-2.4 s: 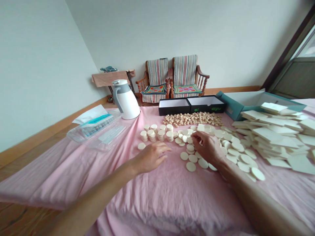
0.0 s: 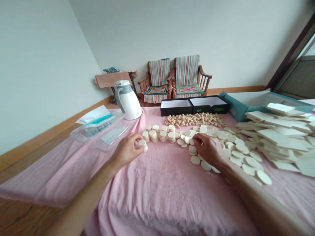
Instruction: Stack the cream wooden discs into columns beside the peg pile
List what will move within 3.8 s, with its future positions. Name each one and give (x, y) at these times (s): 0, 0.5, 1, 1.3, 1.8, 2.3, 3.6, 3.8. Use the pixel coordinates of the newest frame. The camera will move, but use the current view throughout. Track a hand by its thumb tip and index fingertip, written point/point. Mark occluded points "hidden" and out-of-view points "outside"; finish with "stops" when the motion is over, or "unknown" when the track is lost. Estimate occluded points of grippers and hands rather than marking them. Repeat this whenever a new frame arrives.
left hand: (143, 148)/(145, 143) (159, 149)/(161, 147) unknown

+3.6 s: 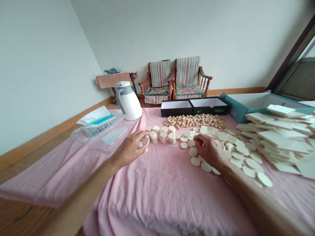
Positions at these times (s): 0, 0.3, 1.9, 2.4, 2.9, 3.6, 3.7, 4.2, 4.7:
cream wooden disc: hidden hidden hidden hidden hidden (182, 154) (179, 155) (159, 152) (157, 151)
left hand: (146, 145)/(152, 136) (141, 145)/(148, 135) (191, 148)/(196, 145) (186, 144)/(188, 140) (187, 143)/(189, 139) (182, 156)/(185, 154) (178, 157)/(180, 157) (160, 154)/(161, 157) unknown

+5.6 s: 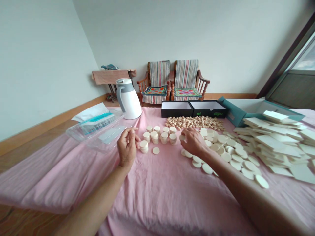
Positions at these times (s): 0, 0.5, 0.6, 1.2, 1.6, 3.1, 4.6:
cream wooden disc: (183, 138) (156, 149) (156, 149) (155, 149) (155, 149) hidden hidden
cream wooden disc: (188, 154) (188, 154) (188, 154) (189, 154) (189, 153) (154, 148) hidden
right hand: (182, 139)/(182, 138) (159, 152)/(154, 146) (158, 152)/(154, 145) (170, 148)/(166, 144) (196, 157)/(186, 156) (160, 150)/(151, 145) (159, 149)/(151, 146)

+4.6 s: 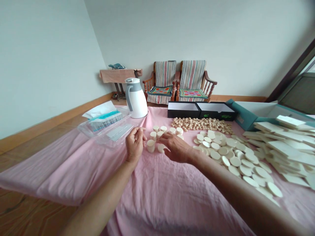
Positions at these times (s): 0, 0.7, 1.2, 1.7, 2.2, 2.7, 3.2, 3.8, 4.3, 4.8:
cream wooden disc: hidden (198, 150) (177, 146) (162, 146) (162, 146) (162, 146) hidden hidden hidden hidden
cream wooden disc: hidden hidden hidden hidden (198, 149) (185, 144) (162, 144) stops
cream wooden disc: hidden hidden hidden hidden hidden hidden hidden (201, 152) (198, 152) (167, 146)
right hand: (166, 149)/(158, 146) (201, 152)/(196, 149) (177, 150)/(177, 146) (162, 146)/(166, 142) (197, 149)/(198, 149) (186, 147)/(183, 144) (166, 147)/(159, 144) (208, 152)/(199, 149) (201, 154)/(196, 153) (170, 149)/(167, 145)

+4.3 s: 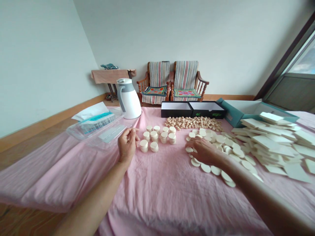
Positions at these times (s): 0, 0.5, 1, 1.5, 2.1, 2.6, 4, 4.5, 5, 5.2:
cream wooden disc: (190, 149) (160, 145) (154, 143) stops
cream wooden disc: hidden hidden hidden hidden (181, 154) (180, 155) (172, 135) stops
right hand: (193, 152)/(188, 151) (162, 148)/(159, 144) (172, 141)/(170, 139) (194, 155)/(193, 155) (188, 153)/(179, 150) (180, 157)/(182, 158) (171, 138)/(168, 134) (171, 137)/(170, 134) (190, 147)/(187, 146) (198, 165)/(194, 163)

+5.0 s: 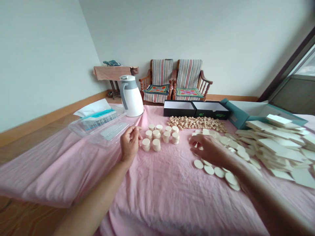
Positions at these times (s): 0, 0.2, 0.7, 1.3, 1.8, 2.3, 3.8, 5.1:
cream wooden disc: (198, 164) (199, 164) (172, 151) (165, 149) stops
left hand: (139, 128)/(142, 130) (140, 128)/(142, 130) (139, 129)/(141, 131) (139, 129)/(142, 130) (145, 130)/(147, 129) (158, 132)/(153, 130) (141, 119)/(142, 120) (138, 127)/(140, 132)
right hand: (193, 148)/(191, 146) (202, 166)/(197, 165) (175, 154)/(169, 150) (167, 151)/(163, 146) (175, 146)/(173, 148) (189, 141)/(186, 144) (193, 141)/(192, 144) (199, 142)/(199, 141)

